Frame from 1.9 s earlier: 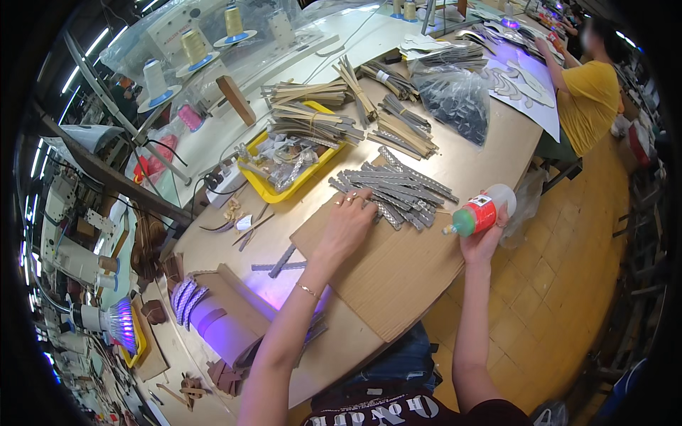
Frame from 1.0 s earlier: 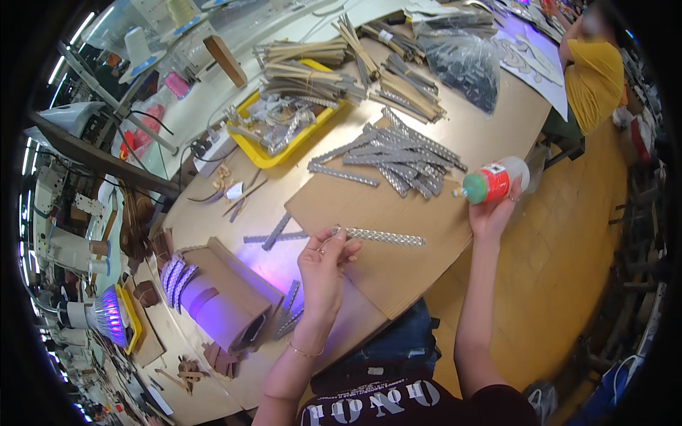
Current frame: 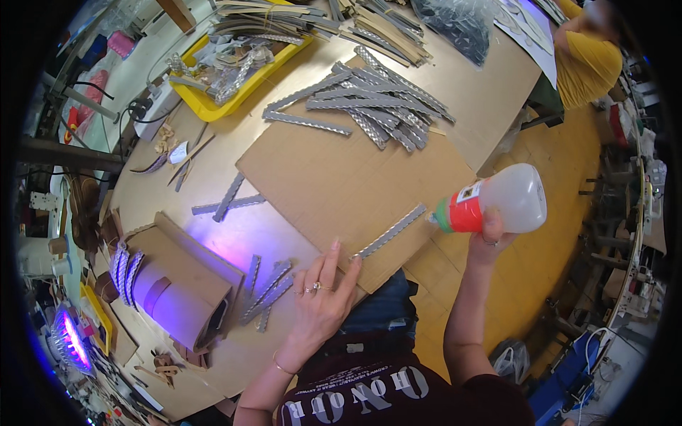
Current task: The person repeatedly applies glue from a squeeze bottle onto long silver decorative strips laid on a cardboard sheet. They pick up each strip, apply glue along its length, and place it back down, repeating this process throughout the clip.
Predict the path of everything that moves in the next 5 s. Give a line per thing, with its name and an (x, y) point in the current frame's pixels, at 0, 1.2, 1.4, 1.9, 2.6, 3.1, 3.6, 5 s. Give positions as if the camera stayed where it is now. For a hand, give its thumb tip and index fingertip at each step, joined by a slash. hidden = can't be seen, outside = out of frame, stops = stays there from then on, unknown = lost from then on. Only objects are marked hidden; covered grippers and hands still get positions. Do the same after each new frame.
glue squeeze bottle with red label: (492, 203) (437, 242) (429, 255) (473, 208) (470, 153) (462, 152) (480, 189) (462, 209)
silver decorative strip: (390, 232) (383, 244) (383, 242) (385, 237) (344, 274) (289, 304) stops
silver decorative strip: (307, 122) (307, 122) (307, 122) (307, 122) (307, 122) (313, 124) (369, 229) (368, 228)
left hand: (347, 281)/(357, 262) (348, 290)/(351, 270) (349, 288)/(351, 268) (349, 285)/(350, 265) (323, 295)/(317, 286) (320, 148)/(317, 118) (392, 266)/(375, 229) (371, 277)/(348, 238)
right hand: (484, 209)/(509, 178) (392, 250)/(397, 239) (384, 259)/(397, 240) (437, 212)/(473, 187) (497, 145)/(480, 132) (481, 145)/(479, 130) (498, 188)/(490, 167) (427, 209)/(465, 189)

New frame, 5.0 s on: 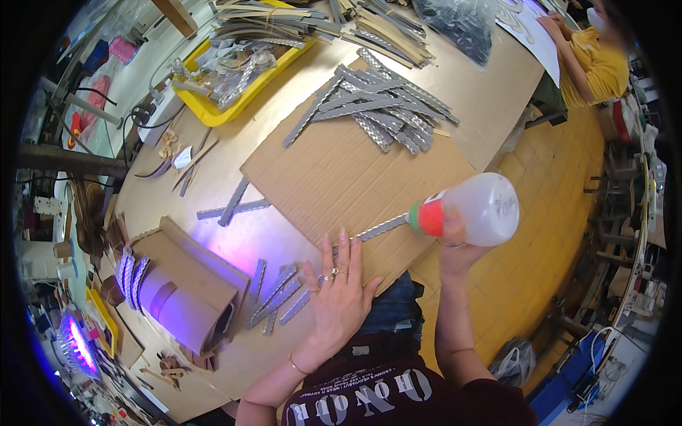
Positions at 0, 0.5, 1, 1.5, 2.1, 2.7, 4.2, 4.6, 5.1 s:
glue squeeze bottle with red label: (467, 211) (426, 227) (436, 235) (503, 184) (473, 166) (468, 166) (491, 220) (473, 225) (431, 239)
silver decorative strip: (373, 231) (353, 241) (360, 239) (381, 234) (331, 250) (278, 282) stops
silver decorative strip: (312, 111) (312, 111) (312, 111) (312, 111) (312, 111) (312, 111) (394, 241) (391, 242) (365, 249)
left hand: (377, 279)/(353, 241) (359, 283)/(334, 253) (360, 278)/(334, 251) (344, 252)/(336, 237) (301, 285)/(298, 281) (293, 279)/(279, 264) (379, 276)/(359, 247) (380, 276)/(360, 247) (370, 281)/(349, 255)
right hand: (432, 212)/(470, 191) (370, 241)/(428, 203) (390, 241)/(426, 212) (529, 180)/(506, 161) (498, 157)/(476, 143) (492, 157)/(473, 143) (470, 215)/(505, 197) (442, 222)/(486, 202) (380, 249)/(436, 216)

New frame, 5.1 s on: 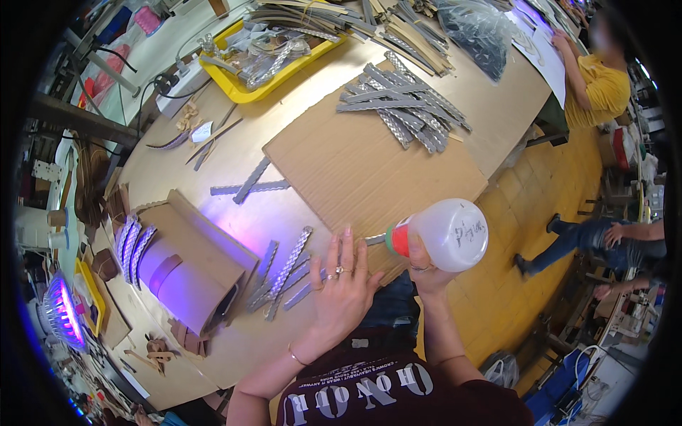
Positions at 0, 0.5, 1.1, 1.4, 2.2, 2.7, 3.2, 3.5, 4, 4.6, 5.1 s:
glue squeeze bottle with red label: (440, 234) (466, 230) (504, 188) (483, 169) (471, 164) (479, 175) (501, 193) (479, 169) (506, 188) (488, 190) (426, 229)
silver decorative strip: (376, 240) (390, 235) (418, 227) (421, 225) (319, 275) (319, 275) hidden hidden hidden hidden hidden
silver decorative strip: hidden hidden hidden hidden hidden (373, 179) (386, 209) (389, 210) (406, 224) (395, 224) (369, 236)
left hand: (376, 272)/(359, 245) (378, 271)/(359, 243) (381, 250)/(372, 230) (387, 239)/(383, 226) (357, 119)/(359, 101) (366, 201)/(366, 194) (377, 255)/(369, 227) (370, 271)/(356, 243) (373, 252)/(363, 247) (365, 266)/(361, 246) (367, 268)/(359, 246)
right hand: (391, 240)/(445, 213) (427, 231)/(471, 213) (529, 182)/(507, 165) (510, 161)/(483, 144) (494, 155)/(471, 142) (508, 170)/(480, 153) (496, 189)/(513, 175) (459, 167)/(492, 150) (511, 184)/(522, 170) (468, 185)/(494, 173) (378, 236)/(432, 199)

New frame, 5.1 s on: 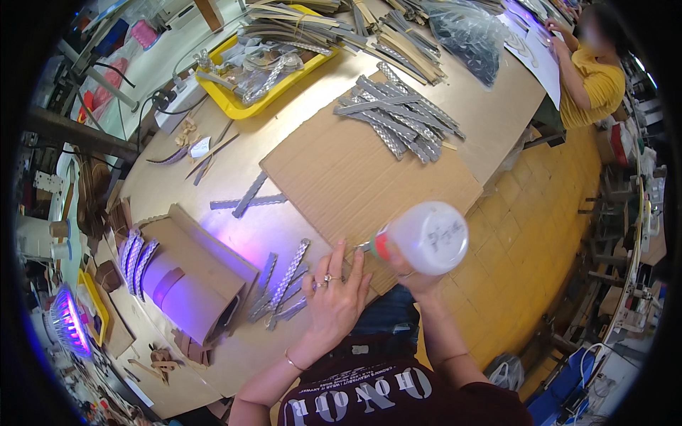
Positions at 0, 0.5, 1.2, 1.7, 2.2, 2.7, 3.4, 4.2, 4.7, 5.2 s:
glue squeeze bottle with red label: (421, 239) (411, 246) (469, 200) (460, 202) (434, 211) (478, 175) (464, 175) (492, 213) (445, 230) (442, 229)
silver decorative strip: (367, 246) (356, 255) (387, 231) (380, 228) (374, 234) (314, 280) (315, 280) (315, 280) (315, 280) hidden
silver decorative strip: (375, 105) (375, 105) (375, 105) (375, 105) (375, 105) (375, 105) (362, 104) (406, 229) (391, 234) (379, 238)
left hand: (365, 277)/(356, 256) (356, 279)/(345, 262) (360, 280)/(343, 261) (360, 279)/(346, 262) (357, 256)/(351, 247) (289, 308)/(280, 290) (337, 122)/(332, 113) (410, 276)/(392, 233) (411, 276)/(387, 233) (378, 288)/(349, 251)
right hand: (374, 246)/(427, 209) (362, 263)/(411, 219) (432, 199)/(480, 181) (448, 200)/(479, 182) (392, 216)/(450, 184) (498, 168)/(484, 158) (475, 171)/(480, 158) (477, 207)/(498, 198) (413, 229)/(460, 208) (402, 230)/(459, 207)

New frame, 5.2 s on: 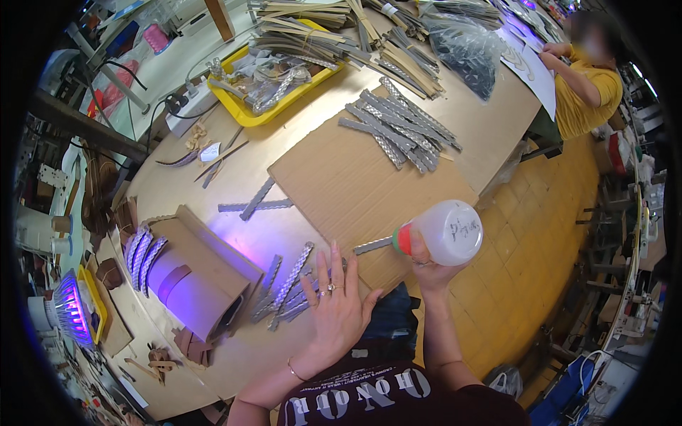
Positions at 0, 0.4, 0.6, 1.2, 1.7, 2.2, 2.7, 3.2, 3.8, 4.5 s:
glue squeeze bottle with red label: (439, 234) (414, 243) (411, 244) (503, 220) (484, 186) (482, 190) (471, 191) (476, 194) (491, 203) (446, 218)
silver decorative strip: (379, 244) (365, 247) (364, 248) (394, 238) (392, 236) (273, 261) stops
silver decorative strip: hidden hidden hidden hidden hidden hidden hidden (388, 225) (401, 226) (386, 240)
left hand: (378, 292)/(350, 256) (372, 285)/(351, 251) (373, 284)/(350, 251) (375, 278)/(354, 250) (379, 255)/(369, 244) (278, 279)/(266, 262) (376, 142)/(388, 130) (368, 268)/(382, 253) (383, 248)/(385, 233) (383, 252)/(388, 236)
right hand: (401, 234)/(455, 213) (369, 254)/(425, 216) (370, 252)/(429, 221) (494, 209)/(521, 206) (511, 178)/(468, 157) (510, 183)/(468, 160) (501, 180)/(461, 162) (505, 187)/(467, 163) (487, 200)/(501, 182) (416, 216)/(461, 194)

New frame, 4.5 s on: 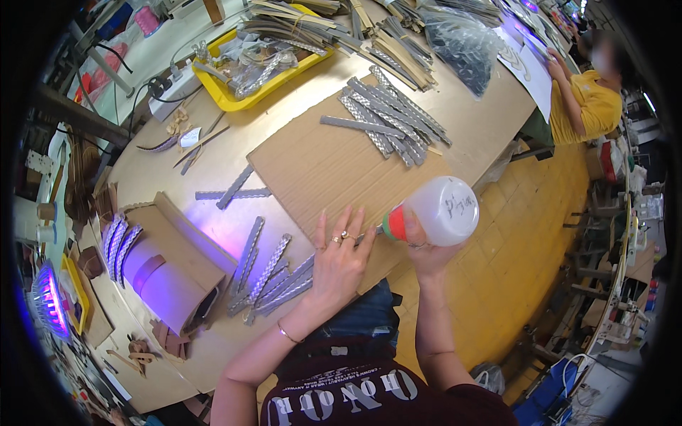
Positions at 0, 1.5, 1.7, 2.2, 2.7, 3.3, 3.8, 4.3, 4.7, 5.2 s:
glue squeeze bottle with red label: (432, 214) (495, 195) (476, 174) (477, 175) (471, 176) (471, 179) (476, 188) (473, 139) (472, 129) (472, 129)
silver decorative strip: (368, 234) (381, 230) (382, 230) (340, 240) hidden hidden hidden hidden hidden hidden
silver decorative strip: (362, 126) (362, 126) (362, 126) (362, 126) (362, 126) (370, 186) (379, 203) (352, 215) stops
left hand: (365, 247)/(370, 230) (345, 264)/(339, 251) (360, 257)/(348, 243) (319, 268)/(308, 257) (311, 206)/(306, 180) (339, 199)/(333, 191) (379, 249)/(375, 213) (381, 244)/(375, 207) (397, 261)/(375, 216) (394, 265)/(373, 230)
right hand: (400, 211)/(449, 190) (510, 188)/(505, 176) (502, 169)/(472, 151) (503, 172)/(472, 149) (499, 173)/(470, 151) (497, 176)/(467, 154) (488, 182)/(485, 167) (475, 103)/(487, 117) (482, 130)/(509, 127) (394, 215)/(403, 207)

